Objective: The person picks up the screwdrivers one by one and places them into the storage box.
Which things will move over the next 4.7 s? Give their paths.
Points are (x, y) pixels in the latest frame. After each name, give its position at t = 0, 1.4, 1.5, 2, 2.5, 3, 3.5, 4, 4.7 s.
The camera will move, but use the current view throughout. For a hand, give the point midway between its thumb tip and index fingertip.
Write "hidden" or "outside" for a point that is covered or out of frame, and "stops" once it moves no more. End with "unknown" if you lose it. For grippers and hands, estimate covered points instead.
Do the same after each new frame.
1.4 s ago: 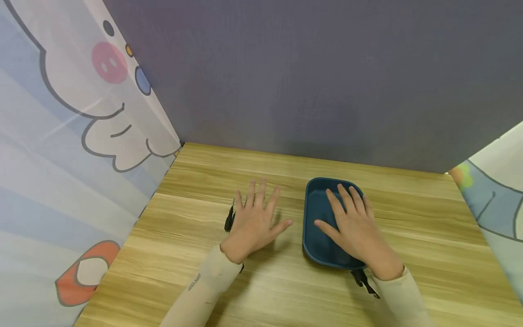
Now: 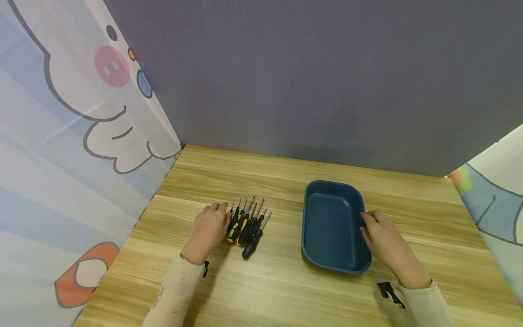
small black screwdriver: (230, 214) (230, 211) (229, 210) (250, 199) (293, 196) (329, 197) (339, 214) (349, 228) (350, 226)
left hand: (226, 213) (222, 227) (223, 226) (245, 213) (291, 206) (329, 212) (352, 222) (354, 223) (319, 220)

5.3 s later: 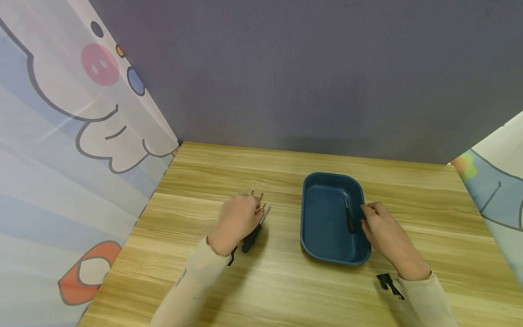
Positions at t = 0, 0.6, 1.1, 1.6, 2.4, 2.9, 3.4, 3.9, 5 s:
black screwdriver with yellow markings: (236, 221) (236, 221) (239, 220) (239, 219) (257, 203) (293, 203) (324, 207) (336, 218) (340, 222)
left hand: (258, 218) (234, 222) (235, 226) (235, 225) (255, 213) (294, 204) (331, 210) (347, 214) (336, 215)

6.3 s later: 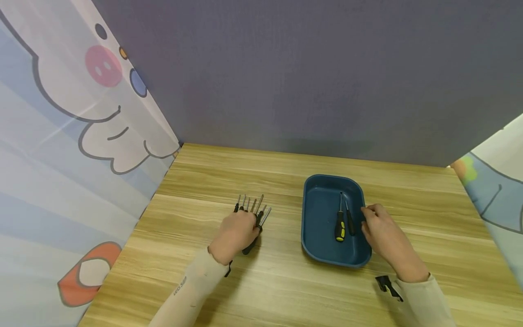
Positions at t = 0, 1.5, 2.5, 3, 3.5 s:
large black screwdriver: (255, 234) (269, 226) (332, 216) (335, 223) (336, 223)
left hand: (253, 237) (268, 227) (344, 210) (346, 215) (341, 213)

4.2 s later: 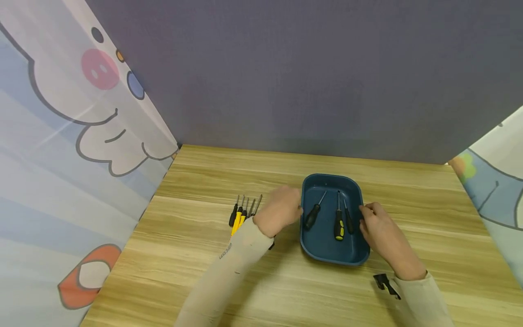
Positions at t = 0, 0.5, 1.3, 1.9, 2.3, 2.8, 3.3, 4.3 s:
small black screwdriver: (234, 213) (234, 213) (234, 213) (233, 211) (232, 208) (244, 201) (278, 196) hidden
left hand: (297, 213) (254, 215) (228, 221) (226, 221) (229, 218) (242, 213) (278, 205) (341, 216)

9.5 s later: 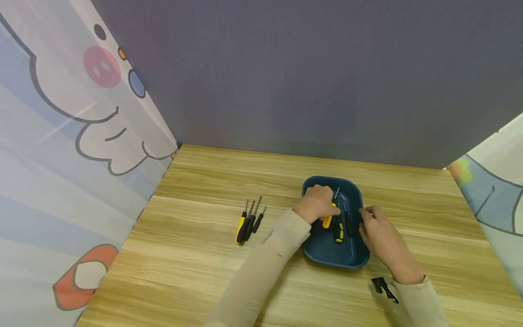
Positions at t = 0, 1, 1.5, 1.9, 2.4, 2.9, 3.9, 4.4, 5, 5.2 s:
yellow-handled screwdriver: (329, 213) (344, 226) stops
yellow-handled screwdriver: (241, 225) (241, 225) (241, 225) (241, 225) (241, 225) (243, 220) (240, 219) (240, 220) (270, 210) (284, 208)
left hand: (337, 217) (340, 219) (302, 219) (269, 225) (245, 233) (242, 235) (236, 231) (240, 228) (272, 218) (287, 215)

